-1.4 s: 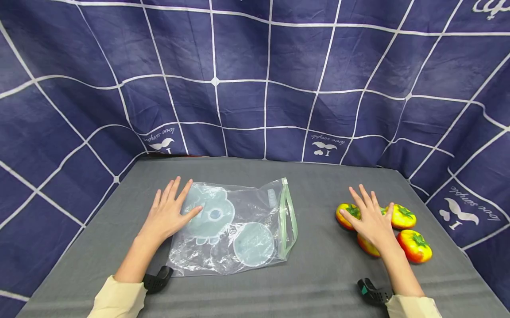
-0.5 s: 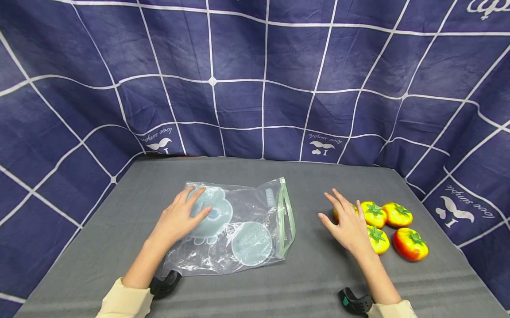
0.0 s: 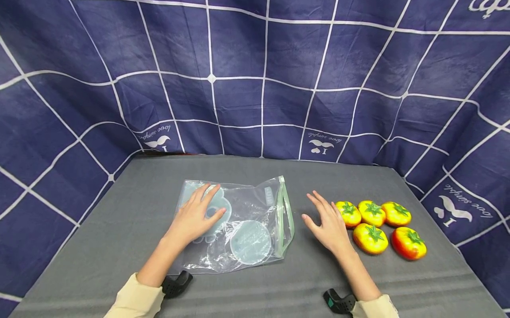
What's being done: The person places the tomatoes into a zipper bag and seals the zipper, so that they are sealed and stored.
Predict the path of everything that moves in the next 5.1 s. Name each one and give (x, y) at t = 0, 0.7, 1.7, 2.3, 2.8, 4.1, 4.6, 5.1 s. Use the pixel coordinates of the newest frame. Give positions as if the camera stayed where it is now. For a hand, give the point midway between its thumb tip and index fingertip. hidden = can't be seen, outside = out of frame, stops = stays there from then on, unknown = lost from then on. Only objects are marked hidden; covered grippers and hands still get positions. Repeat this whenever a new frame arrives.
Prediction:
left hand: (218, 199) (255, 202) (287, 212) (287, 215) (273, 214) (250, 207) (254, 210) (259, 211)
right hand: (304, 207) (284, 209) (280, 220) (278, 224) (277, 223) unknown

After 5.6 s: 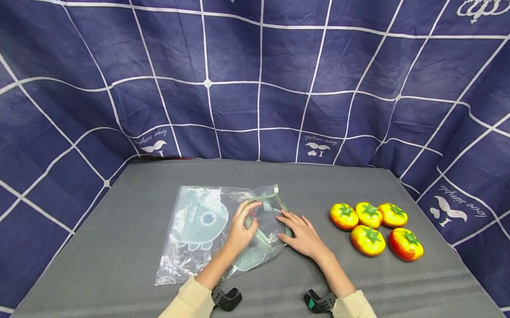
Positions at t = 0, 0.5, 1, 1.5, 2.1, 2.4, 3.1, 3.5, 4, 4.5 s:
red and yellow tomato: (406, 244) (406, 244) (406, 244) (406, 244) (406, 244) (406, 244) (402, 243) (402, 242) (404, 240) (400, 235)
right hand: (275, 230) (280, 227) (303, 226) (339, 230) (387, 232) (409, 237) (402, 240) (405, 240) (406, 238) (401, 234)

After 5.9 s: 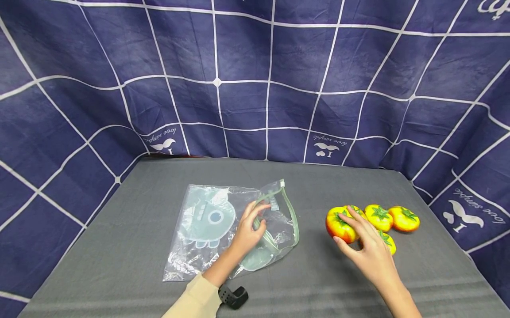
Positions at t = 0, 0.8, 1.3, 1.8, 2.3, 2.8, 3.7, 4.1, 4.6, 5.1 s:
red and yellow tomato: (343, 224) (292, 212) (280, 212) (279, 211) (277, 209) (268, 205) (263, 207) stops
right hand: (337, 230) (285, 215) (272, 215) (278, 214) (275, 212) (267, 210) (273, 210) (286, 211) (307, 214) (331, 211)

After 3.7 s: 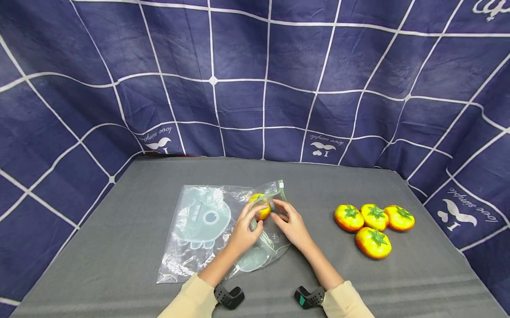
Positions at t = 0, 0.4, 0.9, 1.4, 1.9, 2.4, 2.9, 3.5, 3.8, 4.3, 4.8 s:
right hand: (269, 209) (283, 211) (303, 214) (328, 211) (348, 224) (377, 233) (387, 238) (378, 241) (376, 245) (377, 245) (383, 243)

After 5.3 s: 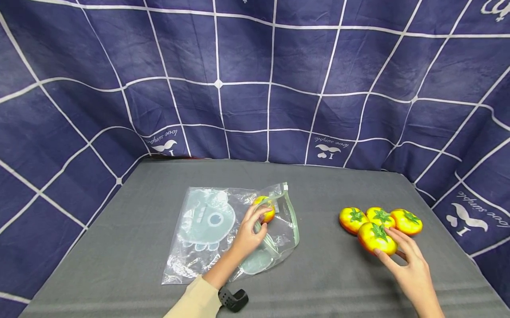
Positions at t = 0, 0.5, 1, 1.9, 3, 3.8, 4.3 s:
yellow tomato with red blush: (377, 238) (353, 228) (323, 222) (288, 210) (280, 213) (270, 206) (267, 203)
right hand: (382, 241) (356, 233) (324, 227) (285, 213) (279, 216) (271, 209) (273, 206)

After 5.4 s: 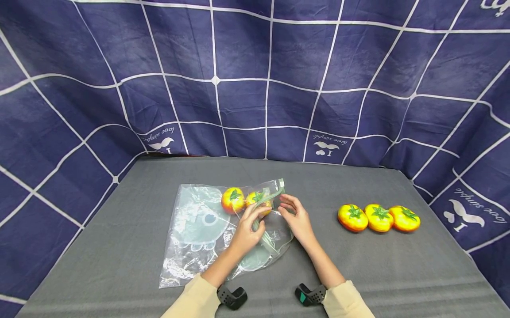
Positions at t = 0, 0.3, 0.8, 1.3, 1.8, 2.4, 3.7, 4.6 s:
right hand: (278, 203) (289, 200) (315, 195) (352, 190) (391, 192) (419, 206) (415, 219) (419, 212)

